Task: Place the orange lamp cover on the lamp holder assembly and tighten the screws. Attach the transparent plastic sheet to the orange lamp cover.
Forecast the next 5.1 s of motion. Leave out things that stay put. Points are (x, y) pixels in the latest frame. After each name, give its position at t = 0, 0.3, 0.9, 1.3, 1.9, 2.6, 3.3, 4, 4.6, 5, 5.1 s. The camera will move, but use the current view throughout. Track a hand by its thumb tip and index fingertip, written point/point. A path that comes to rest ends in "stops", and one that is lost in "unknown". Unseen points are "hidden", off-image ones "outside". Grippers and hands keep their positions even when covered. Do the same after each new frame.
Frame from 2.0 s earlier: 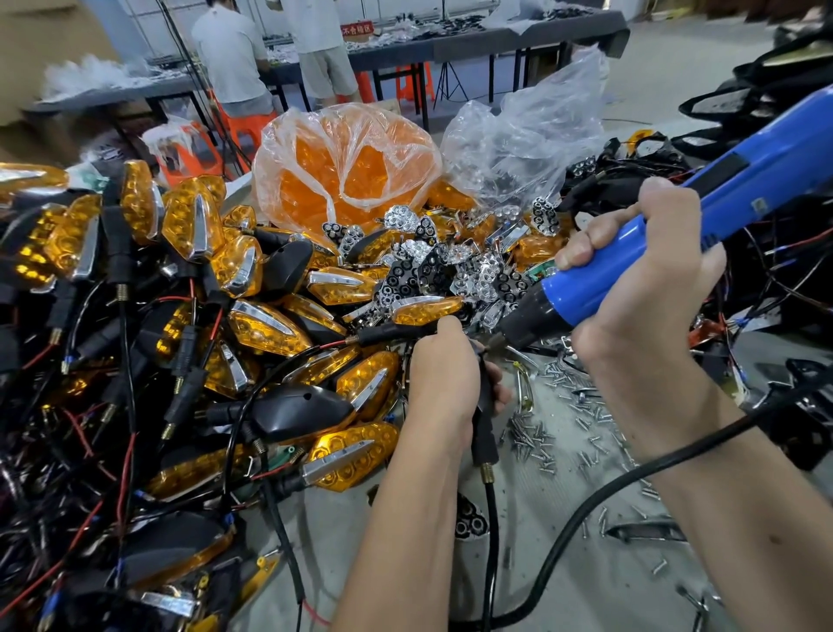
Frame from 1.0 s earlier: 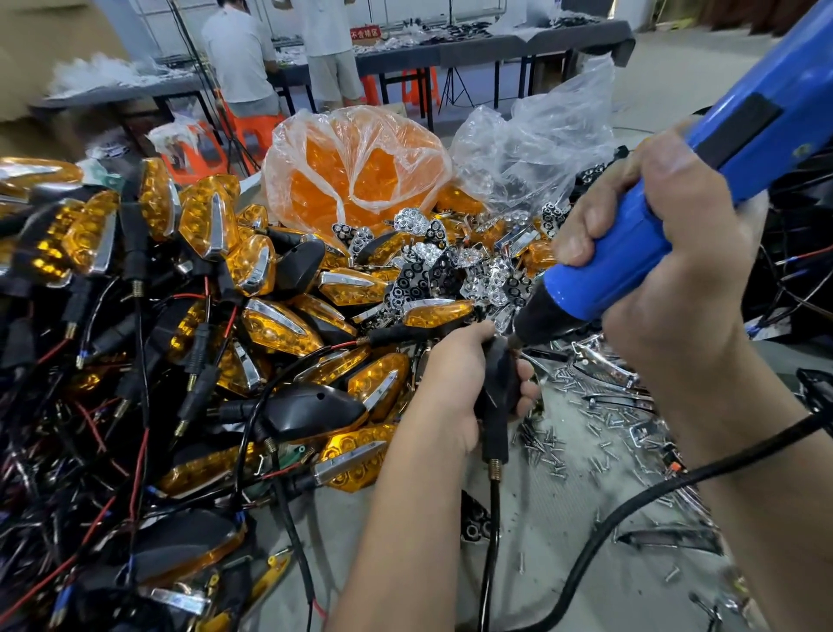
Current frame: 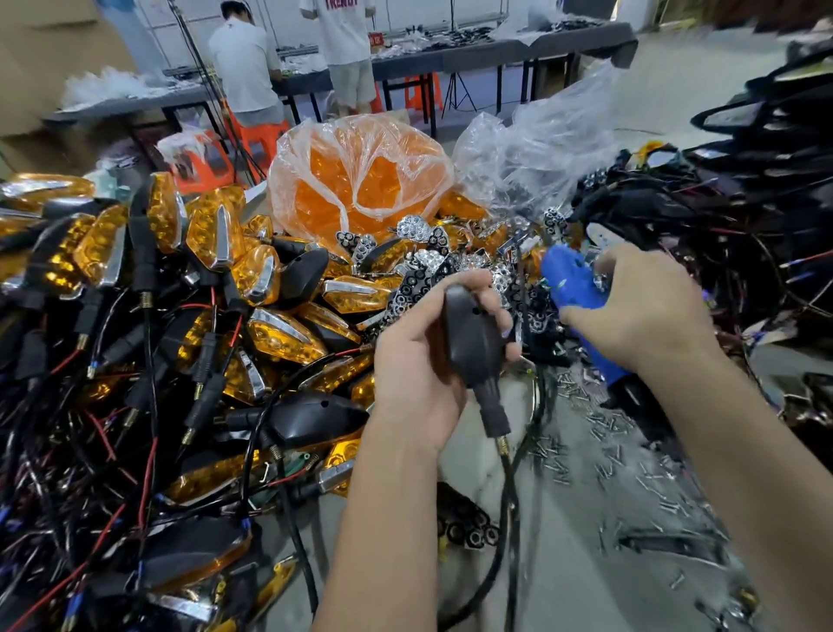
blue electric screwdriver: (599, 332) (614, 344) stops
assembled orange and black lamp with cable: (471, 336) (483, 314) (257, 158) (201, 190) (214, 228) stops
left hand: (461, 292)/(498, 288) (461, 274)/(476, 263) (189, 274)/(194, 268) (145, 322)/(146, 299) (423, 283)/(429, 276) (491, 323)/(506, 318) (561, 293)/(583, 287) (476, 318)/(494, 312) (478, 319)/(494, 313) (480, 313)/(493, 313) (491, 300)/(496, 312)
right hand: (567, 307)/(603, 282) (460, 358)/(476, 320) (234, 160)/(253, 159) (154, 199)/(191, 134) (522, 264)/(510, 264) (590, 256)/(617, 273) (601, 252)/(586, 260) (561, 287)/(547, 259) (532, 270)/(543, 254) (584, 207)/(588, 227) (597, 191)/(597, 221)

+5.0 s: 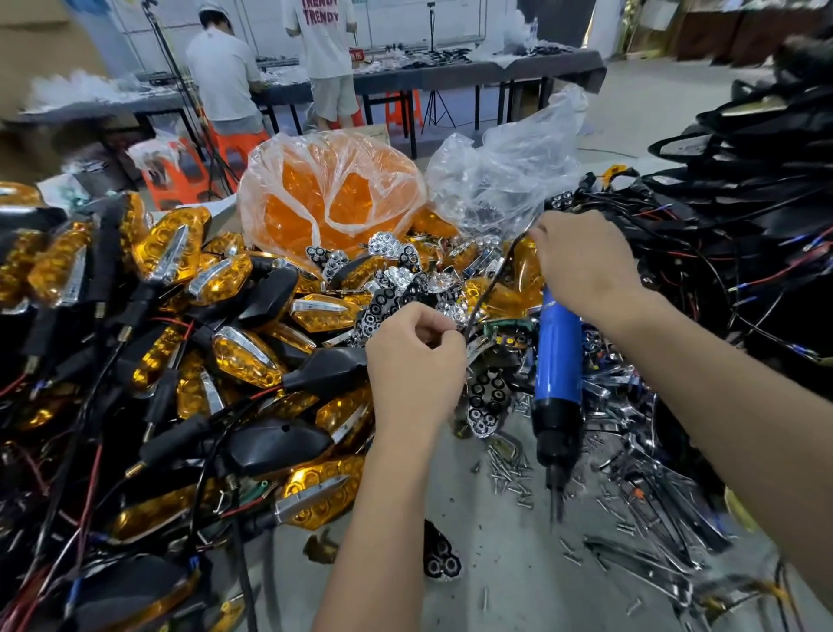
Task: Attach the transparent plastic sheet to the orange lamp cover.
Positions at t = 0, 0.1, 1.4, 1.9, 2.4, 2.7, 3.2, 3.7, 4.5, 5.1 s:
orange lamp cover: (525, 265) (529, 255) (452, 333) (450, 330) (461, 327) (450, 318) (461, 328) (465, 333) (480, 339) (441, 317)
narrow shiny plastic strip with green back: hidden hidden (511, 291) (503, 307) (493, 302) (480, 289) (511, 288) (505, 310) (467, 319) (451, 307)
left hand: (446, 334)/(458, 334) (456, 321)/(461, 332) (433, 323)/(437, 305) (418, 327)/(446, 306) (503, 331)/(480, 303) (465, 309)/(458, 290) (428, 318)/(447, 303) (432, 325)/(452, 317) (449, 324)/(470, 315) (431, 304)/(430, 288)
right hand: (548, 230)/(552, 249) (559, 216)/(560, 244) (506, 310)/(521, 284) (493, 282)/(506, 275) (478, 267)/(498, 286) (478, 296)/(482, 280) (525, 256)/(510, 250) (488, 280)/(486, 283) (459, 309)/(468, 320) (465, 288)/(443, 300)

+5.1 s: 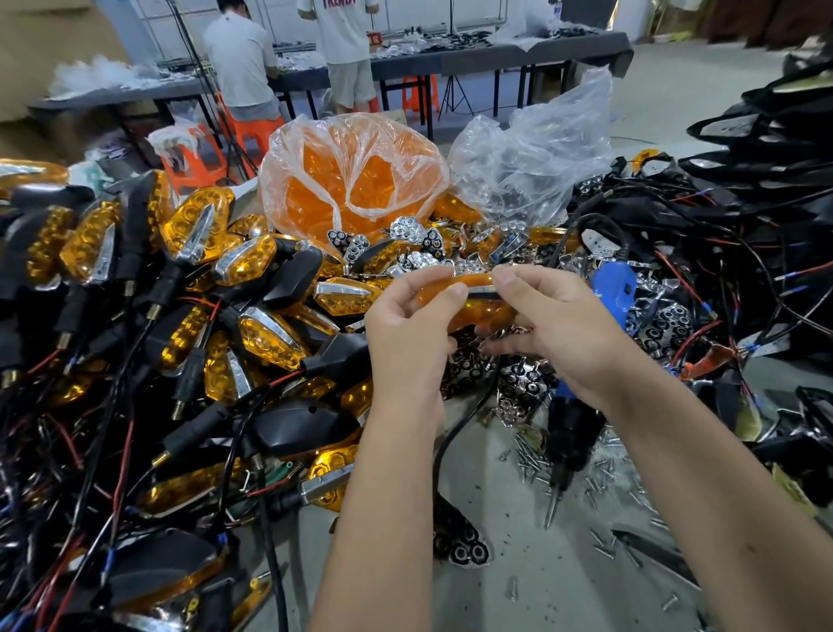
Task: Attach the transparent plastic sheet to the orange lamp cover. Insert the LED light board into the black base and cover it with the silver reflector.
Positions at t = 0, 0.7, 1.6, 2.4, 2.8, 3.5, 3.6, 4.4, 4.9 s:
orange lamp cover: (469, 302) (453, 300) (487, 266) (528, 309) (507, 419) (510, 504) stops
narrow shiny plastic strip with green back: (479, 292) (477, 288) (490, 279) (506, 370) (516, 421) (514, 520) stops
left hand: (459, 289)/(458, 272) (474, 278)/(467, 266) (468, 276)/(445, 248) (497, 354)/(490, 346) (477, 359)/(488, 353) (474, 325)/(480, 330) (477, 319)/(483, 324) (593, 287)/(610, 278) (616, 271)/(629, 267)
right hand: (494, 272)/(471, 284) (483, 282)/(475, 295) (498, 301)/(503, 254) (523, 337)/(529, 310) (497, 460)/(495, 416) (493, 417)/(515, 423) (488, 412)/(510, 418) (711, 239)/(707, 219) (709, 230)/(696, 237)

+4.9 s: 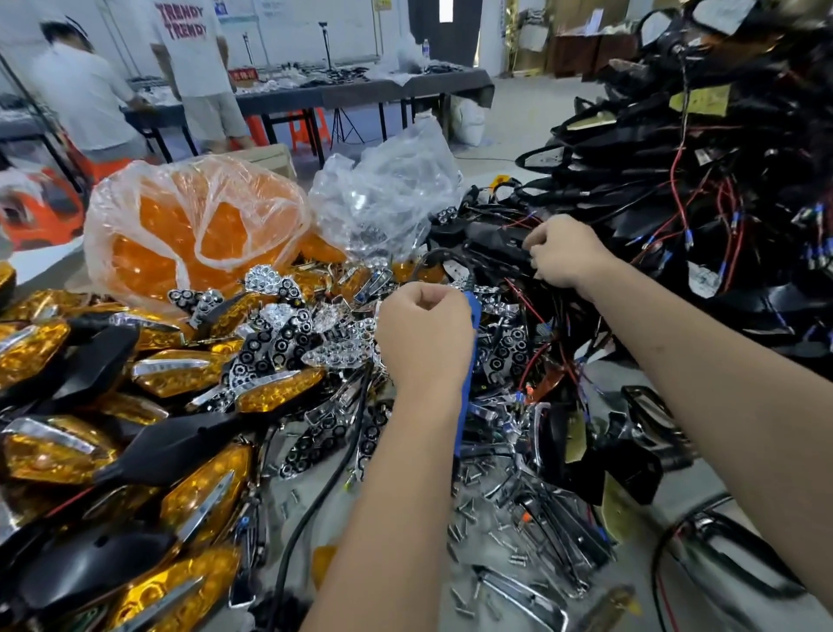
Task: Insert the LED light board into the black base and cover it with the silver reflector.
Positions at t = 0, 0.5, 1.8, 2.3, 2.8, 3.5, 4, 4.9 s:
black lamp base with white LED board and cable: (501, 242) (495, 189) (318, 394) (330, 386) (323, 385) (332, 387) (335, 410) (307, 410)
left hand: (454, 307)/(464, 302) (438, 304)/(444, 305) (323, 410)/(313, 353) (338, 393)/(340, 379) (336, 384)/(328, 401) (344, 391)/(339, 404) (324, 380)/(333, 353) (302, 392)/(330, 382)
right hand: (542, 251)/(536, 257) (526, 223)/(546, 204) (314, 357)/(309, 346) (335, 331)/(343, 338) (332, 328)/(337, 339) (329, 331)/(331, 338) (322, 364)/(324, 374) (345, 405)/(367, 405)

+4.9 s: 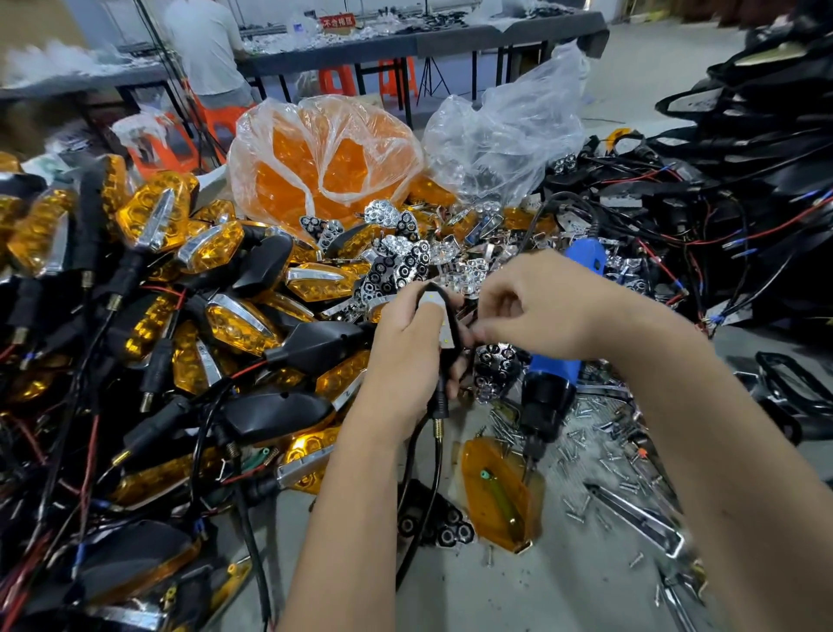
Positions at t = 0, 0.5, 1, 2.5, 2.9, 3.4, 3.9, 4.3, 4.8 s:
black lamp base with white LED board and cable: (439, 323) (419, 321) (435, 327) (428, 320) (441, 309) (445, 317) (462, 333) (452, 340) (448, 343)
silver reflector: (484, 341) (487, 327) (469, 274) (409, 299) (433, 288) (441, 292) stops
left hand: (434, 308)/(458, 303) (413, 310)/(431, 301) (431, 318)/(449, 304) (375, 274)/(423, 263) (397, 262)/(417, 257) (422, 260)/(435, 283) (430, 255)/(433, 302) stops
right hand: (468, 326)/(488, 329) (478, 345)/(496, 342) (457, 281)/(453, 241) (426, 304)/(425, 313) (441, 288)/(455, 306) (447, 296)/(442, 267) (428, 313)/(452, 301) (420, 313)/(414, 271) (420, 321)/(416, 277)

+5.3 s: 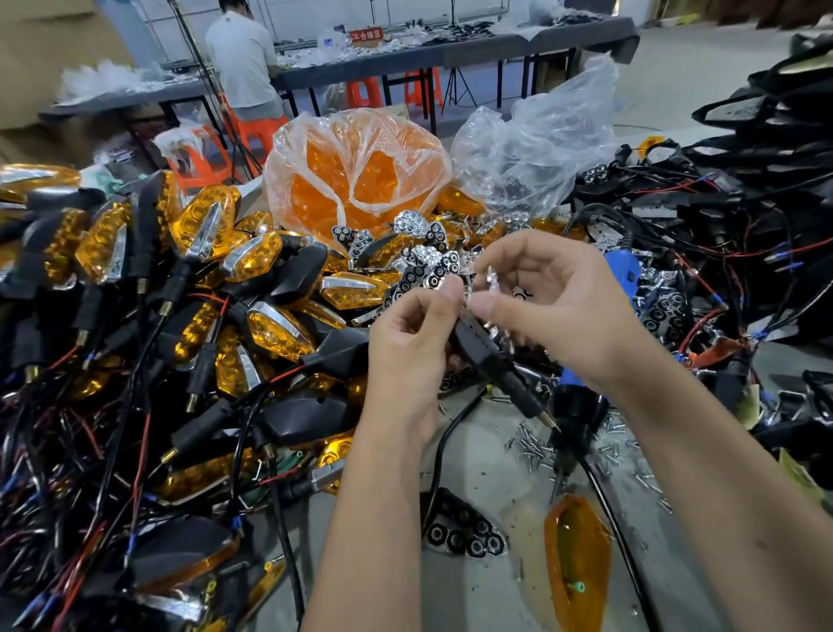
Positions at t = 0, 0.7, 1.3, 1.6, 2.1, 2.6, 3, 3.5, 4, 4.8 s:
black lamp base with white LED board and cable: (471, 339) (482, 316) (485, 315) (486, 318) (485, 319) (487, 321) (491, 322) (495, 325) (499, 333) (494, 340)
silver reflector: (493, 297) (491, 253) (560, 250) (540, 291) (536, 294) (537, 295) (537, 297) (540, 290) (553, 266) (525, 305)
left hand: (464, 277)/(466, 318) (450, 290)/(459, 284) (449, 289)/(461, 281) (457, 286)/(468, 277) (451, 284)/(463, 276) (458, 290)/(470, 285) (467, 301)/(477, 285) (470, 305)/(480, 286) (476, 309)/(481, 295) (467, 322)/(473, 308)
right hand: (473, 300)/(476, 273) (478, 252)/(477, 224) (517, 233)/(513, 238) (483, 311)/(484, 312) (483, 311)/(496, 315) (487, 313)/(498, 320) (486, 312)/(497, 320) (495, 285)/(486, 300) (550, 257)/(517, 233) (511, 294)/(508, 256)

